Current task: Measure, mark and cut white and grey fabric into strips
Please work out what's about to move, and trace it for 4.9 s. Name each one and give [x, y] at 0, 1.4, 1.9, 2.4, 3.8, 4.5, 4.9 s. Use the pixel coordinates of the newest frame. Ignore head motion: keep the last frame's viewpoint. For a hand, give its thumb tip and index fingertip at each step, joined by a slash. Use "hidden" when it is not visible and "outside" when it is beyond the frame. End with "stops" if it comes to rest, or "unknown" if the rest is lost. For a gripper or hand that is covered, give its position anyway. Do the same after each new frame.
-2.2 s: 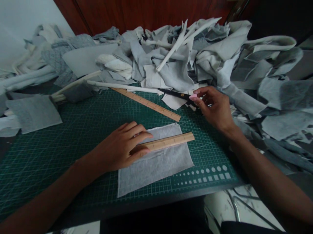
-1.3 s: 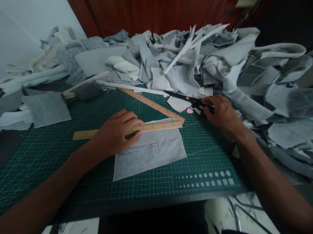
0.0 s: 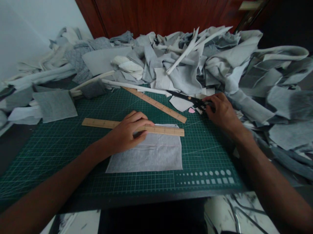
black tailor's scissors: [192, 99] [193, 101] [200, 103] hidden [216, 167] [218, 168] [220, 168]
grey fabric piece: [147, 150] [147, 150] [147, 151] [144, 150] [142, 155] stops
left hand: [147, 131]/[154, 127] [148, 131]/[154, 128] [147, 136]/[155, 131] [192, 199]/[188, 167] [175, 197]/[184, 181] [176, 198]/[183, 179] [176, 197]/[183, 178]
right hand: [207, 106]/[202, 101] [208, 114]/[203, 107] [215, 113]/[212, 111] unknown

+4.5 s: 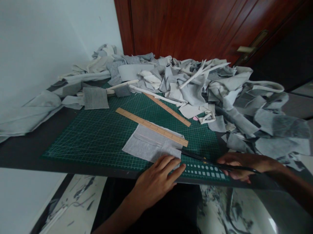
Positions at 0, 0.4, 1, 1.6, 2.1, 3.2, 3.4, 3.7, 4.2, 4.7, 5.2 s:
black tailor's scissors: [213, 162] [214, 163] [215, 163] [213, 161] [215, 162] [216, 163] [216, 163] [216, 163] [209, 160] [206, 159] [205, 160]
left hand: [177, 182]/[184, 166] [177, 182]/[184, 166] [181, 185]/[184, 165] [183, 183]/[183, 163] [183, 182]/[184, 164] [177, 174]/[182, 162] stops
right hand: [232, 180]/[228, 176] [236, 182]/[229, 175] [238, 181]/[233, 176] [235, 178]/[231, 174] [238, 180]/[232, 176] [241, 183]/[233, 177] [240, 182]/[233, 177] [241, 181]/[233, 177] [228, 177]/[227, 171] [225, 179]/[225, 172] [222, 176]/[225, 171]

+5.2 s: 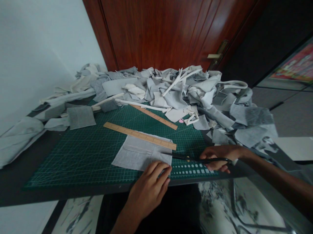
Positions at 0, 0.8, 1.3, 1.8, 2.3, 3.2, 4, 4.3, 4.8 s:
black tailor's scissors: [194, 159] [193, 159] [193, 159] [194, 159] [188, 159] [181, 157] stops
right hand: [208, 172]/[213, 167] [208, 173]/[212, 168] [209, 176]/[211, 170] [212, 173]/[209, 168] [205, 173]/[205, 166] [194, 170]/[199, 165] stops

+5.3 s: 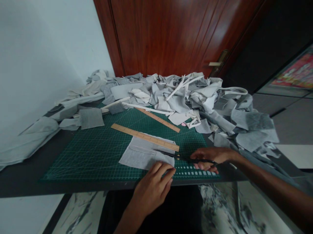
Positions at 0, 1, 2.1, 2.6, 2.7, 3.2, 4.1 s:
black tailor's scissors: [183, 158] [183, 158] [182, 157] [183, 158] [182, 159] [177, 158] [169, 158]
left hand: [170, 179]/[177, 172] [171, 180]/[177, 173] [169, 179]/[177, 172] [152, 169]/[159, 161] [151, 169]/[158, 161] [151, 171]/[159, 161] [152, 172]/[160, 161]
right hand: [196, 171]/[200, 166] [198, 174]/[199, 170] [195, 172]/[201, 167] [196, 174]/[201, 167] [197, 174]/[201, 166] [188, 169]/[192, 167] [179, 167]/[187, 165]

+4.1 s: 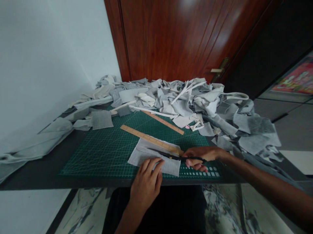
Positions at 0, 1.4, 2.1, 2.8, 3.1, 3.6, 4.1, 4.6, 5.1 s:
black tailor's scissors: [175, 157] [173, 156] [167, 154] [161, 152] [161, 152] [161, 152] [161, 152] [167, 148] [168, 123]
grey fabric piece: [156, 159] [155, 160] [155, 161] [155, 161] [155, 162] [155, 161] [155, 162] [155, 161] [156, 165]
right hand: [185, 165]/[192, 165] [184, 168]/[191, 166] [176, 164]/[184, 161] [167, 164]/[177, 158] [168, 165]/[178, 158] [168, 165]/[176, 158] [169, 167]/[175, 160] [181, 162]/[181, 158] [179, 133]/[175, 126]

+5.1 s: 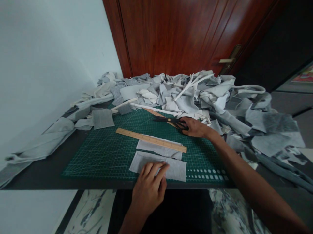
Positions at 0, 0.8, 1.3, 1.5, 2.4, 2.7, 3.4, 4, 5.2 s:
light wooden ruler: [151, 140] [152, 140] [149, 137] [150, 136] [159, 151] [157, 152] [157, 153] stops
pink tailor's chalk: [193, 125] [193, 125] [193, 125] [193, 125] [193, 125] [193, 125] [193, 125] [194, 125] [168, 140]
grey fabric piece: [158, 166] [160, 167] [161, 167] [161, 169] [160, 156] stops
left hand: [162, 174]/[170, 166] [148, 152]/[156, 144] [158, 158]/[162, 157] [168, 169]/[175, 163] [141, 151]/[145, 145] [142, 152]/[147, 147] [142, 154]/[148, 151] stops
right hand: [183, 131]/[179, 124] [172, 144]/[168, 138] [172, 142]/[168, 138] [174, 141]/[170, 137] [182, 155]/[177, 150] [182, 157]/[177, 151] [193, 128]/[189, 128] [191, 124]/[192, 124] [166, 143]/[167, 140]

